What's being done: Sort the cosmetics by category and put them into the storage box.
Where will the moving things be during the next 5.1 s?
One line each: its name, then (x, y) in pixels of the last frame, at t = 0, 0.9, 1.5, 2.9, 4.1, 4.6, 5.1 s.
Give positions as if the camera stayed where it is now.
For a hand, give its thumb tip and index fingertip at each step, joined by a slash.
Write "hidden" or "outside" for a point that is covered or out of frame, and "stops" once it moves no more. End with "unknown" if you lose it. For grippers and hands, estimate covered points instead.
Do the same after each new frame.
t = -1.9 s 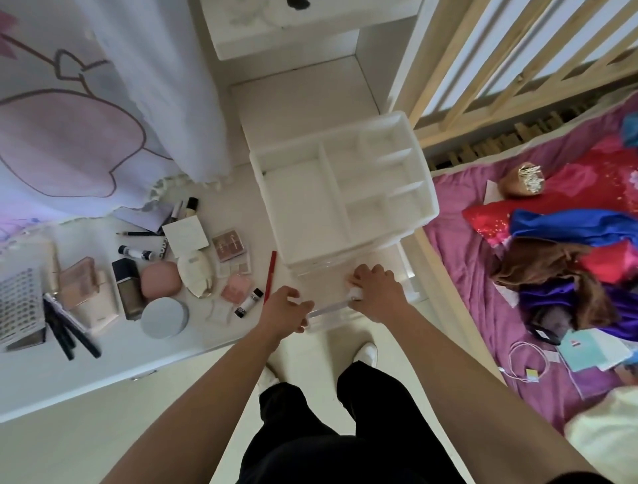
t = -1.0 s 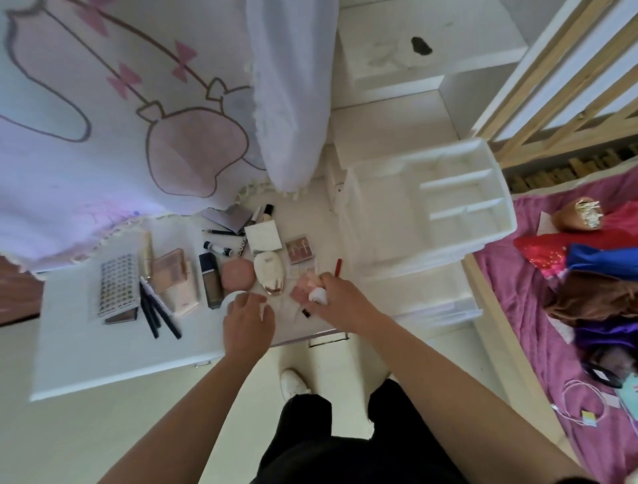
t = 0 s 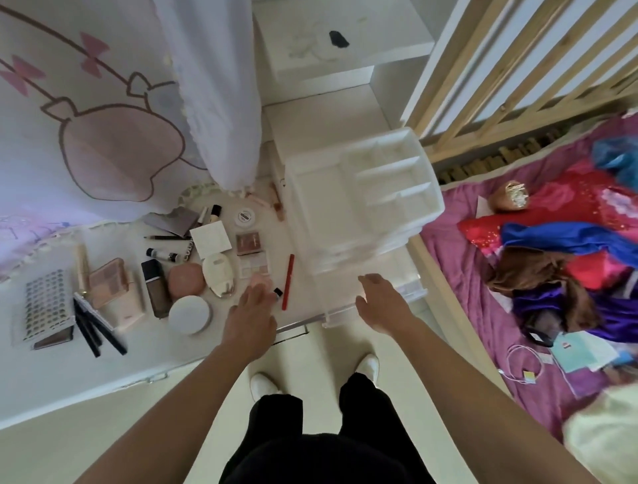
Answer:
clear plastic drawer: (367, 286) (377, 303) (369, 299) (370, 293) (369, 280) hidden hidden
brown foundation bottle with black cap: (157, 287) (157, 287) (157, 287) (157, 287) (157, 287) (157, 287) (131, 267)
nine-pan eyeshadow palette: (54, 339) (54, 339) (54, 339) (54, 339) (54, 339) (36, 330) (16, 320)
clear false eyelash tray: (47, 303) (47, 303) (47, 303) (47, 303) (47, 303) (47, 303) outside
left hand: (271, 317)/(273, 293) (326, 306)/(326, 319) (329, 302)/(328, 317) (330, 307)/(330, 311) (180, 307)/(143, 288) (94, 314)/(78, 282) (73, 319)/(42, 294)
right hand: (360, 296)/(360, 278) (385, 328)/(370, 312) (376, 296)/(375, 261) (424, 285)/(417, 281) (244, 271)/(250, 295) (149, 280)/(158, 276) (132, 284)/(124, 255)

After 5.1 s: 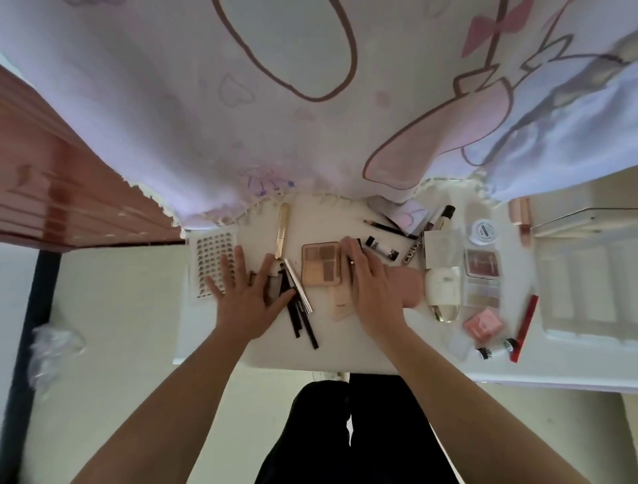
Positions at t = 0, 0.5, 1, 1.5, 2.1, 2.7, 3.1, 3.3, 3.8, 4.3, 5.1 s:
cream concealer tube with black cap: (444, 218) (444, 218) (444, 218) (444, 218) (444, 218) (444, 218) (444, 218) (444, 218) (444, 218) (444, 218) (418, 223)
brown foundation bottle with black cap: (357, 255) (339, 226) (327, 228) stops
tan contour palette: (321, 263) (321, 263) (314, 256) (286, 247) (290, 255) (290, 255) (290, 255) (290, 255) (296, 248) (281, 254) (281, 254)
nine-pan eyeshadow palette: (265, 285) (260, 288) (264, 299) (264, 299) (238, 303) stops
clear false eyelash tray: (214, 263) (199, 266) stops
peach cream tube: (341, 301) (341, 301) (336, 294) (332, 287) (329, 285) (329, 285) (322, 300) (327, 297) stops
square silver-white compact: (443, 248) (443, 248) (442, 247) (392, 234) (402, 232) (388, 240) (388, 240) (404, 236) (400, 236) (393, 253) (393, 253)
white oval bottle with gold cap: (444, 292) (444, 292) (434, 281) (400, 270) (398, 269) (402, 283) (402, 283) (402, 283) (407, 286) stops
rounded dusty pink compact: (407, 286) (407, 286) (407, 286) (372, 286) (372, 283) (385, 278) (386, 277) (383, 280) (375, 287) stops
brown lip pencil with silver cap: (416, 247) (416, 247) (416, 247) (416, 247) (416, 247) (416, 247) (416, 247) (416, 247) (416, 247) (416, 247) (399, 228)
gold mascara tube: (282, 231) (282, 231) (282, 231) (265, 228) stops
bunch of black and silver makeup pens: (297, 301) (297, 301) (297, 301) (264, 284) (275, 303) (273, 292) (270, 287) (270, 285) (266, 284) stops
left hand: (291, 290)/(266, 252) (279, 289)/(253, 254) (359, 279)/(350, 246) (333, 262)/(314, 232) (288, 318)/(257, 289) (274, 313)/(264, 285) (273, 305)/(264, 282) (272, 302)/(264, 280) (307, 260)/(298, 240) (357, 236)/(368, 211) (380, 238)/(367, 219)
right hand: (352, 273)/(353, 240) (343, 233)/(349, 202) (420, 274)/(450, 248) (387, 268)/(403, 235) (387, 263)/(411, 233) (336, 276)/(331, 255) (331, 280)/(334, 264) (360, 267)/(366, 236) (386, 262)/(383, 247) (412, 260)/(408, 256) (423, 236)/(423, 219)

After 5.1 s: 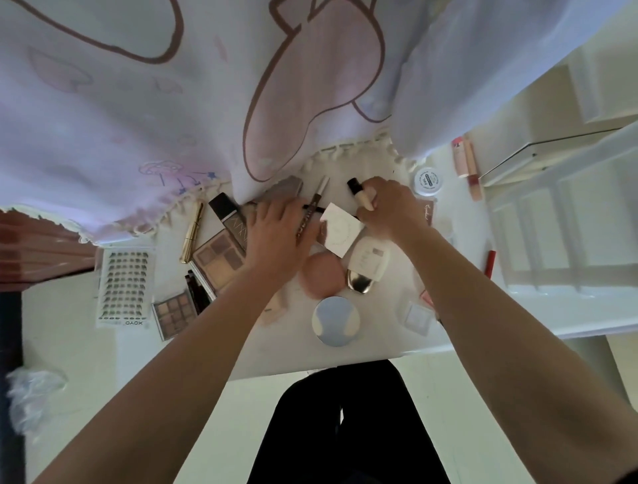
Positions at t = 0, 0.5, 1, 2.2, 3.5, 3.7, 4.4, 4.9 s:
cream concealer tube with black cap: (361, 195) (396, 189) (330, 277) (314, 431) (297, 326) (288, 338) (328, 303) (402, 257)
left hand: (312, 220)/(298, 201) (316, 242)/(311, 220) (297, 247)/(314, 256) (284, 258)/(297, 360) (214, 227)/(231, 330) (222, 236)/(237, 333) (250, 232)/(267, 312) (366, 256)/(375, 267)
right hand: (364, 208)/(363, 190) (384, 201)/(403, 169) (364, 246)/(361, 238) (369, 306)/(351, 292) (366, 319)/(363, 264) (352, 321)/(346, 273) (395, 287)/(393, 239) (444, 249)/(445, 212)

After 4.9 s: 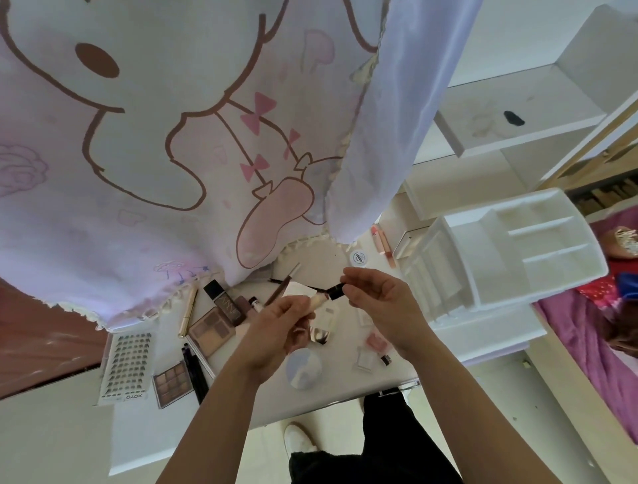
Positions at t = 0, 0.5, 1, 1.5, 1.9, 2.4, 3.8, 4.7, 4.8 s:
pink lip gloss tube: (377, 239) (377, 239) (377, 239) (376, 236) (367, 258) (341, 298) (340, 312) (336, 313) (334, 314)
cream concealer tube with black cap: (325, 296) (341, 287) (332, 267) stops
left hand: (308, 300)/(316, 308) (334, 307)/(338, 300) (333, 280)/(332, 286) (335, 270)/(333, 285) (324, 267)/(328, 274) (323, 290)/(328, 287) (325, 299)/(334, 300) (319, 297)/(324, 295) (319, 299)/(323, 300)
right hand: (347, 290)/(345, 272) (366, 278)/(365, 269) (359, 290)/(359, 270) (371, 257)/(380, 241) (375, 272)/(371, 277) (356, 293)/(347, 302) (345, 315)/(346, 310) (341, 315)/(338, 322) (340, 323)/(340, 312)

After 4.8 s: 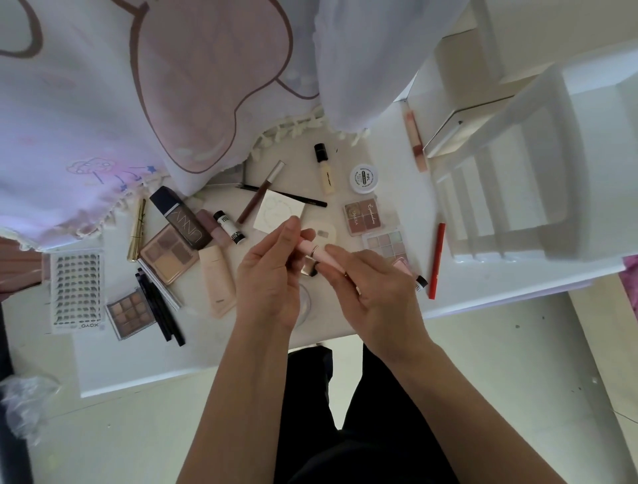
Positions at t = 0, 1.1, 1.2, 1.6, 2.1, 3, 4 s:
pink lip gloss tube: (319, 252) (318, 257) (322, 258) (345, 255) (338, 240) (327, 250) (335, 231)
left hand: (298, 226)/(305, 227) (280, 219)/(287, 214) (288, 224)/(296, 219) (322, 266)/(319, 256) (335, 269)/(331, 239) (308, 237)/(311, 227) (340, 221)/(322, 212)
right hand: (328, 265)/(329, 247) (335, 272)/(329, 256) (336, 271)/(330, 251) (364, 243)/(352, 233) (372, 232)/(362, 216) (344, 262)/(339, 255) (348, 253)/(351, 230)

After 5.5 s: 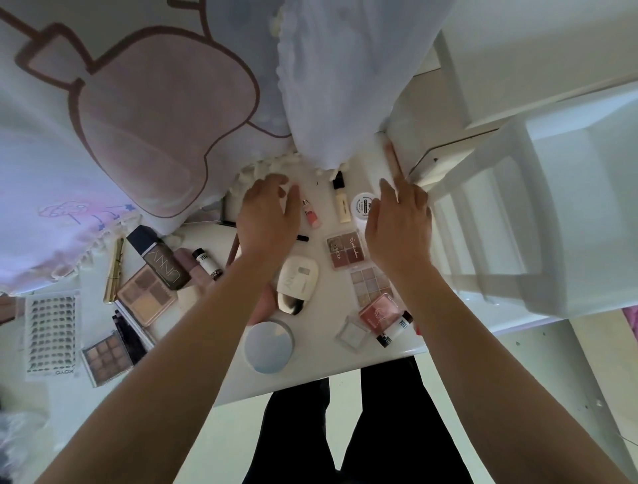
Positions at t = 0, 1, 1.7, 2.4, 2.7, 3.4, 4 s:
slim peach and brown makeup pen: (394, 163) (280, 280) (285, 293) (282, 273) (315, 280) (277, 199) (298, 193)
left hand: (294, 185)/(287, 181) (270, 240)/(289, 243) (268, 250)/(279, 257) (257, 242)/(265, 245) (292, 289)/(295, 272) (291, 227)/(292, 231) (303, 215)/(303, 218)
right hand: (377, 204)/(386, 182) (326, 293)/(322, 277) (320, 284)/(302, 310) (331, 278)/(330, 266) (360, 246)/(364, 234) (324, 217)/(332, 211) (365, 205)/(369, 203)

